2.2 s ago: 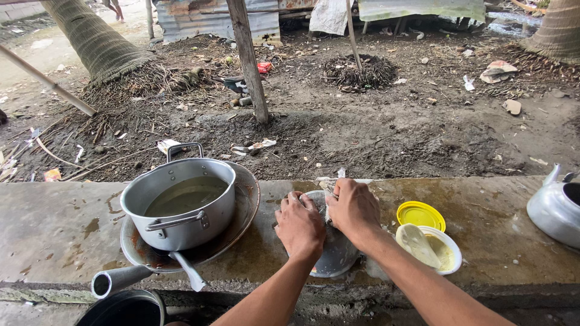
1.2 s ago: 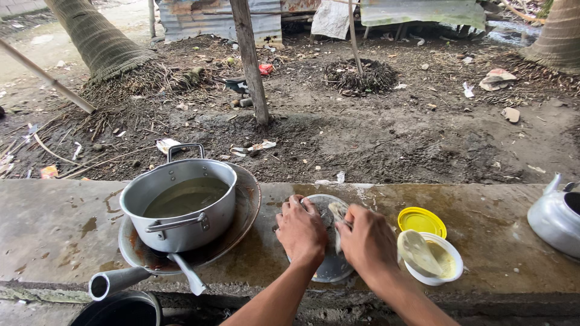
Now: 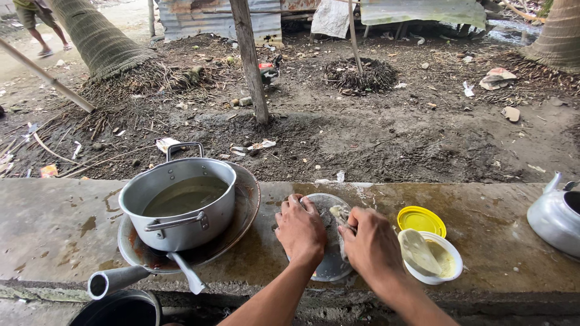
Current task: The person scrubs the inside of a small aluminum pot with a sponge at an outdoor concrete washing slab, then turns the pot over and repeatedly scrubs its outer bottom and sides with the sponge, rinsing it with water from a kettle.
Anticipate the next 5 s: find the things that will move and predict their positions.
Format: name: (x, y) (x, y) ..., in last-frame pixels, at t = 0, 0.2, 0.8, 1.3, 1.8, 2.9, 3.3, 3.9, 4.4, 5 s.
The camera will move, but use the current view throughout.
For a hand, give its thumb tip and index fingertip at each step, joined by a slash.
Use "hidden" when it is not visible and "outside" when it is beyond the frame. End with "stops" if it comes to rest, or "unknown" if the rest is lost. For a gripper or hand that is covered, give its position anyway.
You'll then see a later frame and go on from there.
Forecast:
gray-brown scouring sponge: (340, 218) (329, 199) (327, 200) (333, 217) (336, 225) (314, 203) (319, 205) (324, 208) (322, 209) (318, 208)
left hand: (305, 200)/(295, 203) (307, 199)/(297, 201) (306, 200)/(296, 202) (306, 199)/(296, 202) (306, 199)/(298, 203) (303, 208)/(296, 202) (296, 202)/(295, 206) (295, 205)/(293, 211) stops
right hand: (340, 228)/(354, 232) (329, 204)/(340, 207) (328, 209)/(337, 213) (335, 227)/(346, 230) (340, 237)/(351, 242) (327, 205)/(323, 198) (333, 204)/(328, 199) (346, 207)/(336, 201) (337, 209)/(332, 202) (332, 208)/(328, 202)

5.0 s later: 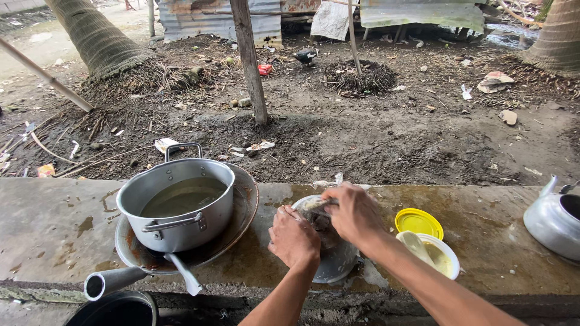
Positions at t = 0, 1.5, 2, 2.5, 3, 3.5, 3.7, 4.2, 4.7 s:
gray-brown scouring sponge: (316, 210) (331, 205) (309, 202) (305, 235) (300, 207) (311, 226) (311, 224) (313, 217) (329, 197)
left hand: (290, 207)/(291, 214) (320, 194)/(314, 200) (304, 195)/(314, 204) (321, 244)/(289, 230) (295, 213)/(283, 194) (308, 231)/(299, 228) (304, 226)/(295, 221) (307, 218)/(299, 215) (319, 196)/(317, 194)
right hand: (330, 210)/(326, 204) (334, 197)/(330, 197) (322, 197)/(330, 191) (341, 195)/(345, 205) (337, 193)/(341, 206) (337, 196)/(341, 204) (336, 193)/(342, 203) (339, 196)/(343, 206) (349, 185)/(354, 193)

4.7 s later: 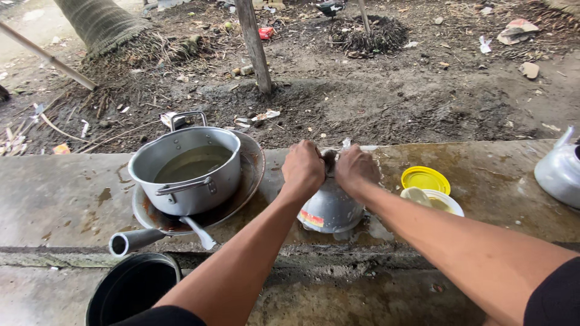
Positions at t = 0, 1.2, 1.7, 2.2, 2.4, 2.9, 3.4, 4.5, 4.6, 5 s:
gray-brown scouring sponge: (327, 160) (318, 185) (318, 185) (322, 164) (317, 170) (313, 185) (316, 188) (312, 172) (310, 173) (310, 180)
left hand: (317, 160)/(316, 158) (311, 188)/(304, 184) (310, 187)/(303, 183) (305, 165)/(303, 164) (304, 172)/(303, 171) (294, 184)/(294, 184) (298, 190)/(297, 187) (300, 170)/(297, 165) (301, 176)/(295, 171) (302, 178)/(297, 173)
right hand: (347, 149)/(353, 157) (339, 154)/(335, 171) (336, 155)/(335, 170) (339, 156)/(338, 169) (339, 154)/(335, 169) (336, 156)/(335, 170) stops

